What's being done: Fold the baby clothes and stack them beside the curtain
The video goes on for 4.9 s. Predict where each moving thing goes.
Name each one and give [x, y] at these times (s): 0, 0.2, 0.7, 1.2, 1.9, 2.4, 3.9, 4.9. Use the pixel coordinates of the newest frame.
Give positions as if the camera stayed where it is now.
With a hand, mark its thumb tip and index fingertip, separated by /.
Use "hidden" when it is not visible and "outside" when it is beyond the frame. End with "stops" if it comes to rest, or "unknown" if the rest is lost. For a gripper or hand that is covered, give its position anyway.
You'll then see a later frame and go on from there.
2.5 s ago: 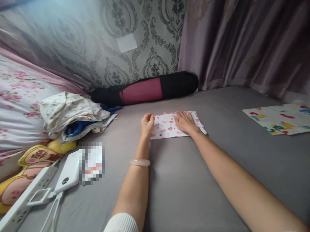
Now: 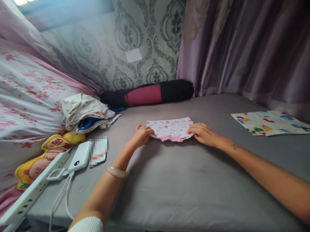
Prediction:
left hand: [148, 137]/[155, 136] [152, 138]/[154, 139] [168, 125]/[167, 120] [169, 127]/[167, 122] [169, 125]/[167, 121] [165, 125]/[161, 122] [154, 125]/[152, 123] [155, 122]/[154, 121]
right hand: [196, 134]/[187, 136] [192, 138]/[188, 139] [171, 127]/[169, 120] [171, 128]/[169, 123] [172, 126]/[170, 122] [176, 126]/[174, 122] [185, 123]/[186, 119] [168, 131]/[169, 124]

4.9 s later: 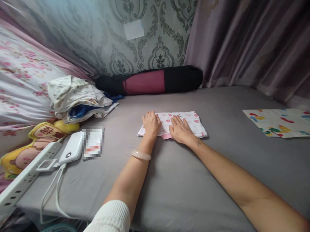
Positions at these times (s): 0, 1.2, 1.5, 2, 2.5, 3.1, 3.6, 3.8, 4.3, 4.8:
left hand: [156, 115]/[156, 113] [137, 115]/[138, 114] [137, 115]/[138, 114] [136, 114]/[135, 115] [134, 115]/[133, 115] [131, 117]/[130, 116] [149, 114]/[152, 110] [155, 119]/[157, 115] [163, 120]/[163, 117] [164, 120]/[163, 116]
right hand: [171, 125]/[172, 117] [156, 120]/[159, 114] [152, 120]/[155, 115] [145, 119]/[148, 113] [144, 121]/[147, 114] [140, 123]/[143, 118] [159, 123]/[160, 116] [159, 124]/[160, 117] [167, 121]/[166, 115] [171, 119]/[171, 113]

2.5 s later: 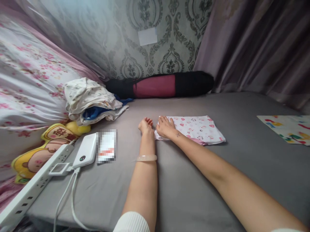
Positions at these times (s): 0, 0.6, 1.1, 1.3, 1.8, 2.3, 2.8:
left hand: [147, 118]/[146, 119] [143, 121]/[143, 119] [163, 118]/[165, 114] [168, 123]/[169, 119] [177, 125]/[176, 121] stops
right hand: [157, 124]/[159, 118] [154, 127]/[155, 121] [174, 127]/[173, 120] [173, 128]/[172, 121] [181, 126]/[178, 119] [185, 124]/[184, 117] [189, 123]/[188, 118]

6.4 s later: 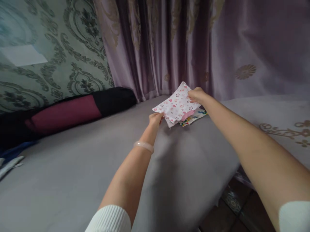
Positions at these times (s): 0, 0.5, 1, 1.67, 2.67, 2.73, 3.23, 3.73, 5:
pink-patterned white baby top: [177, 106] [185, 107] [185, 109] [184, 109] [149, 120] stops
left hand: [164, 113]/[163, 116] [174, 115]/[174, 117] [171, 116]/[173, 119] [160, 126]/[158, 122] [160, 126]/[158, 123] [160, 126]/[159, 122] [160, 127]/[158, 123] [159, 127]/[158, 124] [117, 149]/[120, 146]
right hand: [187, 95]/[187, 94] [192, 97]/[197, 94] [193, 103]/[195, 99] [190, 108]/[194, 104] [185, 103]/[187, 102] [185, 103]/[186, 103] [179, 107]/[180, 107] [172, 118]/[173, 114] unknown

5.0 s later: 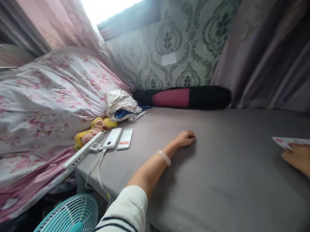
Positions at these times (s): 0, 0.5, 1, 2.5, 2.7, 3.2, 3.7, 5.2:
cream printed baby shirt: [121, 101] [121, 101] [121, 101] [162, 113] [172, 115] [188, 124] [197, 136] [199, 134]
left hand: [195, 139]/[196, 139] [156, 118]/[157, 118] [113, 110]/[112, 109] [148, 92]/[156, 93] [162, 95]/[172, 99] [186, 106]/[186, 104] [196, 118]/[195, 121] [181, 125]/[179, 125]

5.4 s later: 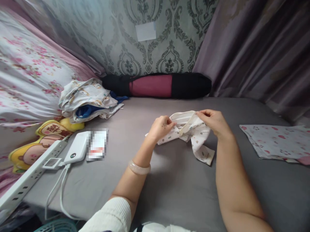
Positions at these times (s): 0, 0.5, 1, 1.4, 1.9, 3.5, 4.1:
cream printed baby shirt: [185, 129] [187, 128] [182, 124] [182, 122] [176, 127] [179, 120] [188, 118]
left hand: [175, 123]/[171, 126] [174, 127]/[171, 126] [160, 113]/[159, 113] [157, 109]/[154, 104] [158, 111]/[155, 112] [163, 92]/[157, 93] [171, 84]/[163, 88]
right hand: [195, 112]/[197, 115] [196, 110]/[197, 112] [202, 107]/[202, 109] [206, 105]/[204, 107] [198, 115]/[197, 116] [230, 99]/[222, 100] [221, 88]/[217, 91]

